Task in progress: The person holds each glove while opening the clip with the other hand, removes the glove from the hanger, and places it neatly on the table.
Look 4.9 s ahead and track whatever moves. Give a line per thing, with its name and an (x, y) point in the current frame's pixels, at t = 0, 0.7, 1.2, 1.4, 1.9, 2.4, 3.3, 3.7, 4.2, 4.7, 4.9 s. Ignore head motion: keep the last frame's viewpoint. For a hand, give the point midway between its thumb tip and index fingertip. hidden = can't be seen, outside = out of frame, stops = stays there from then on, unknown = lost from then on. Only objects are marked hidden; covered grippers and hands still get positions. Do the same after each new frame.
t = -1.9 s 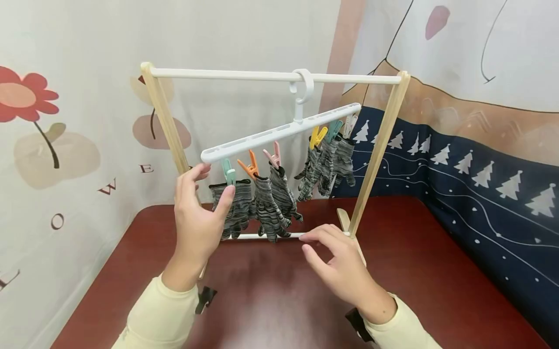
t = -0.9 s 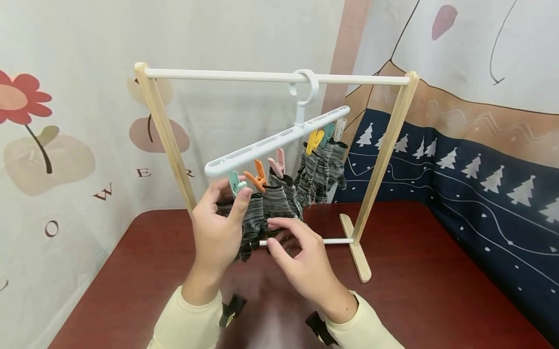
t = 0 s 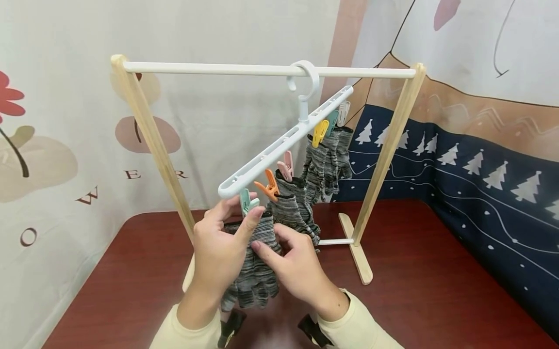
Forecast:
gray striped knit glove: (254, 260) (258, 253) (259, 255) (260, 255) (262, 254) (262, 254) (261, 255) (259, 254) (265, 248) (278, 235) (285, 234)
white hanger with colored clips: (294, 135) (296, 135) (295, 135) (294, 134) (290, 134) (280, 135) (277, 129) stops
left hand: (251, 200) (244, 196) (242, 193) (241, 192) (240, 191) (228, 192) (170, 191) (179, 210) stops
right hand: (253, 249) (252, 247) (248, 242) (249, 241) (250, 240) (253, 241) (254, 244) (251, 244) (266, 242) (275, 227) (283, 225)

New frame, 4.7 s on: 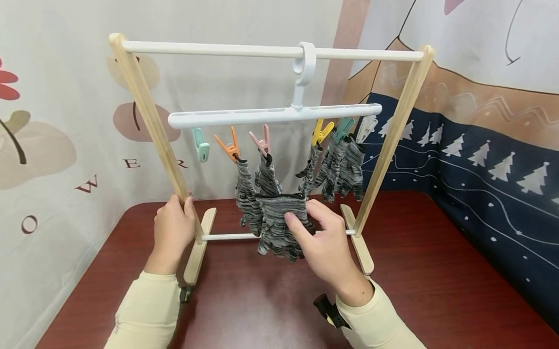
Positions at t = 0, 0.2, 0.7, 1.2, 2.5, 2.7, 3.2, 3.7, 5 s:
gray striped knit glove: (281, 226) (290, 226) (311, 226) (329, 227) (350, 216) (353, 214) (361, 214) (361, 217) (380, 249)
right hand: (278, 217) (286, 215) (313, 214) (326, 200) (347, 191) (354, 190) (359, 188) (364, 191) (385, 227)

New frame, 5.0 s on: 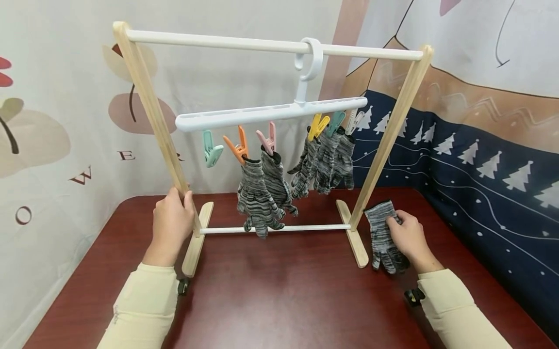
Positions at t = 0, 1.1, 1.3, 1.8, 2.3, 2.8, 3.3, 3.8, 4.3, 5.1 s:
gray striped knit glove: (258, 199) (258, 199) (258, 199) (258, 199) (258, 199) (258, 199) (258, 199) (267, 204) (272, 208) (272, 210)
left hand: (179, 189) (179, 187) (178, 188) (182, 186) (179, 187) (179, 187) (180, 187) (180, 189) (167, 171) (255, 157)
right hand: (382, 217) (370, 219) (375, 221) (378, 210) (311, 216) (264, 200) (254, 200) (258, 206) stops

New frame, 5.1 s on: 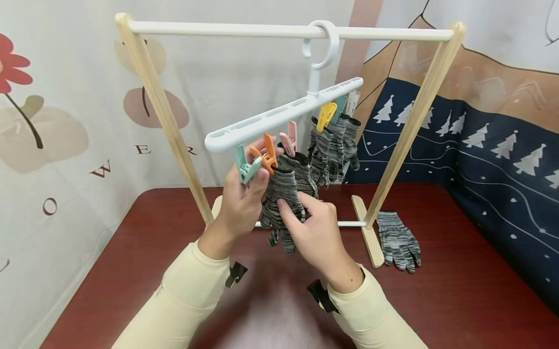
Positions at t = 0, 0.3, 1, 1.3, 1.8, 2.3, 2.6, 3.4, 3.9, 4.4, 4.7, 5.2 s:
gray striped knit glove: (282, 207) (282, 208) (285, 205) (283, 208) (283, 218) (285, 221) (285, 221) (282, 224) (285, 225) (314, 243) (321, 246) (325, 260)
white hanger with colored clips: (296, 110) (295, 110) (296, 110) (290, 112) (287, 109) (275, 104) stops
left hand: (262, 154) (268, 143) (273, 153) (273, 154) (265, 152) (246, 170) (215, 179) (167, 167) (194, 176) (197, 183) stops
right hand: (269, 202) (273, 198) (273, 197) (272, 200) (272, 206) (273, 207) (275, 209) (271, 209) (281, 214) (318, 231) (323, 236) (330, 242)

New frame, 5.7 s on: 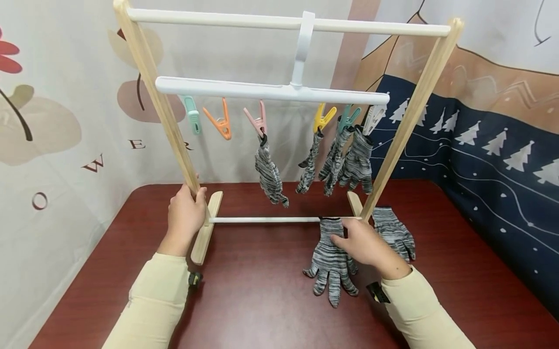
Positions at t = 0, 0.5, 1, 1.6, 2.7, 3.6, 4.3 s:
right hand: (331, 239) (330, 241) (331, 234) (325, 219) (263, 170) (268, 185) (274, 186)

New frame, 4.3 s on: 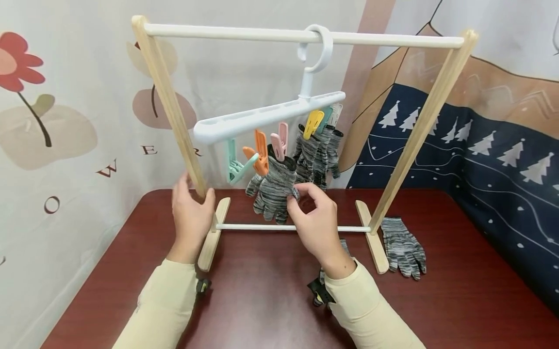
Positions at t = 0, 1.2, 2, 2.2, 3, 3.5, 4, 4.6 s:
gray striped knit glove: (275, 190) (279, 191) (281, 204) (281, 204) (293, 195) (293, 197) (289, 224) (287, 255)
white hanger with colored clips: (285, 112) (282, 108) (282, 109) (282, 109) (276, 103) stops
left hand: (192, 180) (273, 123) (275, 129) (269, 131) (179, 160) (199, 172) (198, 180) (198, 183)
right hand: (281, 194) (280, 192) (277, 199) (280, 198) (292, 192) (291, 194) (286, 216) (284, 241)

